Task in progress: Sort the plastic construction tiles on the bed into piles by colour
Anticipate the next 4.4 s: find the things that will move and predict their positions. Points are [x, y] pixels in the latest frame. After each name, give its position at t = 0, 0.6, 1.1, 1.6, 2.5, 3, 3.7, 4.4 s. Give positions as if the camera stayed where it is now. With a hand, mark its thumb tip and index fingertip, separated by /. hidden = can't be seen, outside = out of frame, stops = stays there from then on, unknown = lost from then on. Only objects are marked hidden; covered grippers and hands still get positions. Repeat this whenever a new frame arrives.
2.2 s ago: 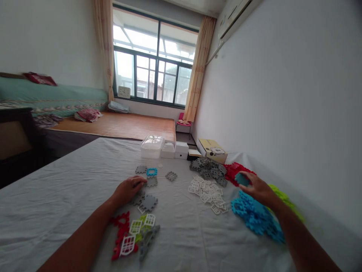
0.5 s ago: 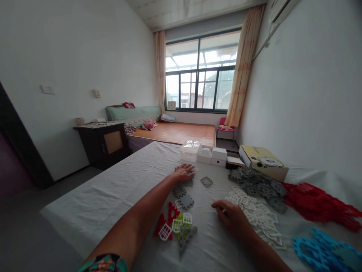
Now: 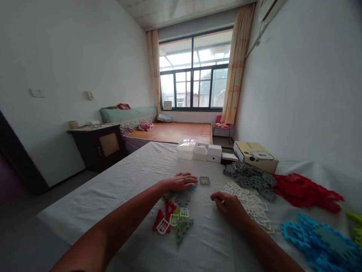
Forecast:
grey square frame tile: [204, 181] [204, 181] [205, 178] [206, 180] [208, 182] [243, 170] hidden hidden
left hand: [193, 185]/[199, 179] [183, 231]/[189, 206] [179, 174]/[180, 172] [177, 174]/[179, 175] [176, 174]/[179, 175] [177, 174]/[179, 174] [177, 176]/[180, 176] [178, 177]/[181, 177]
right hand: [216, 200]/[210, 200] [218, 202]/[211, 201] [203, 185]/[198, 180] [203, 184]/[200, 183] [205, 187]/[204, 181] [239, 168]/[237, 167] [259, 196]/[247, 187] [242, 202]/[237, 195]

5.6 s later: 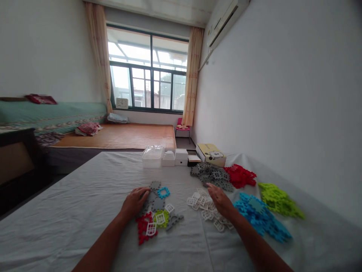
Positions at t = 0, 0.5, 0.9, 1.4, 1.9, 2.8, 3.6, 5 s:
solid grey square tile: [158, 204] [158, 204] [158, 204] [158, 204] [158, 204] [158, 204] [158, 204] [184, 181]
lime green square frame tile: [161, 218] [161, 218] [161, 218] [161, 218] [161, 218] [161, 218] [161, 218] [178, 192]
white lattice window tile: [169, 208] [169, 208] [169, 208] [169, 208] [169, 208] [169, 208] [169, 208] [176, 183]
left hand: [148, 192]/[151, 190] [149, 191]/[151, 189] [149, 190]/[151, 189] [148, 191]/[151, 189] [148, 191]/[151, 189] [149, 189]/[151, 188] [145, 184]/[148, 189] [146, 183]/[150, 184]
right hand: [207, 193]/[204, 186] [207, 199]/[203, 192] [218, 175]/[218, 172] [208, 171]/[212, 169] unknown

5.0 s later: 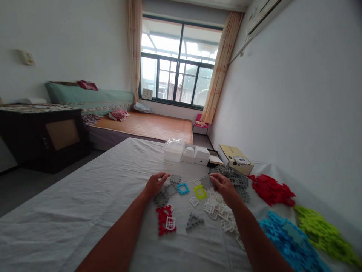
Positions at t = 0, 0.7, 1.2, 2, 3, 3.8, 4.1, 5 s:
solid grey square tile: [206, 182] [218, 179] hidden hidden hidden hidden hidden hidden
lime green square frame tile: [200, 192] [171, 182] [169, 180] [170, 181] [177, 188] [306, 209] [312, 217] hidden
white lattice window tile: [194, 201] [194, 201] [200, 194] hidden hidden hidden hidden hidden
left hand: [169, 175]/[172, 177] [169, 176]/[170, 176] [168, 176]/[169, 175] [169, 176]/[170, 176] [177, 182]/[178, 182] [172, 176]/[172, 176] [168, 174]/[168, 173] [170, 177]/[171, 179]
right hand: [212, 179]/[209, 177] [217, 181]/[215, 176] [202, 195]/[196, 194] [235, 192]/[226, 187] [208, 188]/[203, 185] [306, 205]/[307, 205] [313, 202]/[308, 198] [188, 195]/[188, 194]

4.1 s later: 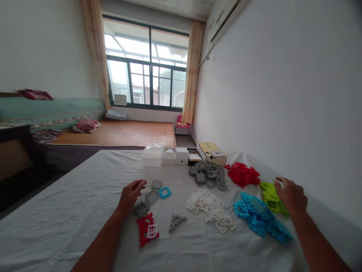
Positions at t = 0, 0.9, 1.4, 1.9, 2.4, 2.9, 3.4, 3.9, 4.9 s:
blue square frame tile: [165, 193] [168, 195] [245, 198] hidden hidden hidden hidden hidden hidden
solid grey square tile: [157, 184] [157, 184] [157, 184] [157, 184] [157, 184] [157, 184] [157, 184] [157, 184] [157, 201]
grey square toothed tile: [152, 196] [152, 196] [152, 196] [152, 196] [152, 196] [152, 196] [152, 196] [157, 208] [151, 202]
grey triangle tile: [177, 221] [177, 221] [177, 221] [177, 221] [171, 206] [208, 174] hidden hidden hidden
left hand: [146, 183]/[146, 182] [148, 186]/[151, 186] [150, 187]/[152, 187] [148, 187]/[151, 188] [148, 187]/[151, 188] [149, 187]/[151, 188] [153, 192]/[155, 186] [159, 209]/[165, 200] [153, 196]/[157, 192]
right hand: [267, 178]/[264, 175] [169, 199]/[169, 198] [244, 202]/[245, 199] [199, 211]/[194, 206] [173, 212]/[168, 208] [208, 173]/[207, 173] [190, 182]/[186, 178] [170, 202]/[164, 193] [166, 205]/[160, 199]

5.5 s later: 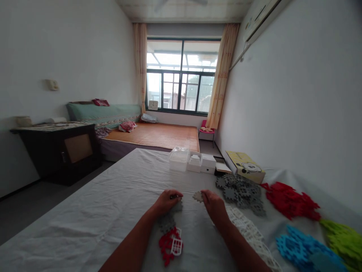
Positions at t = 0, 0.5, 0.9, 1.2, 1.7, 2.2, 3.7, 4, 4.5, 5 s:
solid grey square tile: [199, 196] [241, 190] hidden hidden hidden hidden hidden hidden hidden hidden
grey square toothed tile: [177, 204] [178, 204] [180, 202] [185, 205] [243, 189] hidden hidden hidden hidden hidden
red triangle tile: [169, 252] [169, 252] [169, 252] [169, 252] [169, 252] [169, 252] [169, 252] [169, 252] [183, 256] [214, 192]
white lattice window tile: [176, 246] [176, 246] [176, 246] [176, 246] [176, 246] [176, 246] hidden [217, 225] hidden hidden
right hand: [205, 195]/[201, 193] [248, 190]/[245, 188] [203, 198]/[199, 196] [189, 208]/[186, 204] [247, 188]/[248, 185] [246, 209]/[245, 202] [182, 238]/[177, 236] [202, 219]/[203, 220] outside/[179, 247] [219, 193]/[217, 192]

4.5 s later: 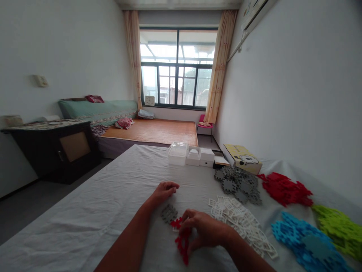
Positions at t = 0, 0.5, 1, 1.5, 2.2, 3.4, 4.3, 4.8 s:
red triangle tile: [183, 246] [213, 184] [242, 177] hidden hidden hidden hidden hidden
red triangle tile: [178, 224] [178, 224] [178, 224] [178, 224] [182, 224] [270, 182] hidden hidden
white lattice window tile: [178, 225] [178, 225] [178, 225] [178, 225] [178, 225] [178, 225] [212, 200] hidden
right hand: [189, 263]/[179, 237] [217, 185]/[215, 184] [246, 178]/[246, 177] unknown

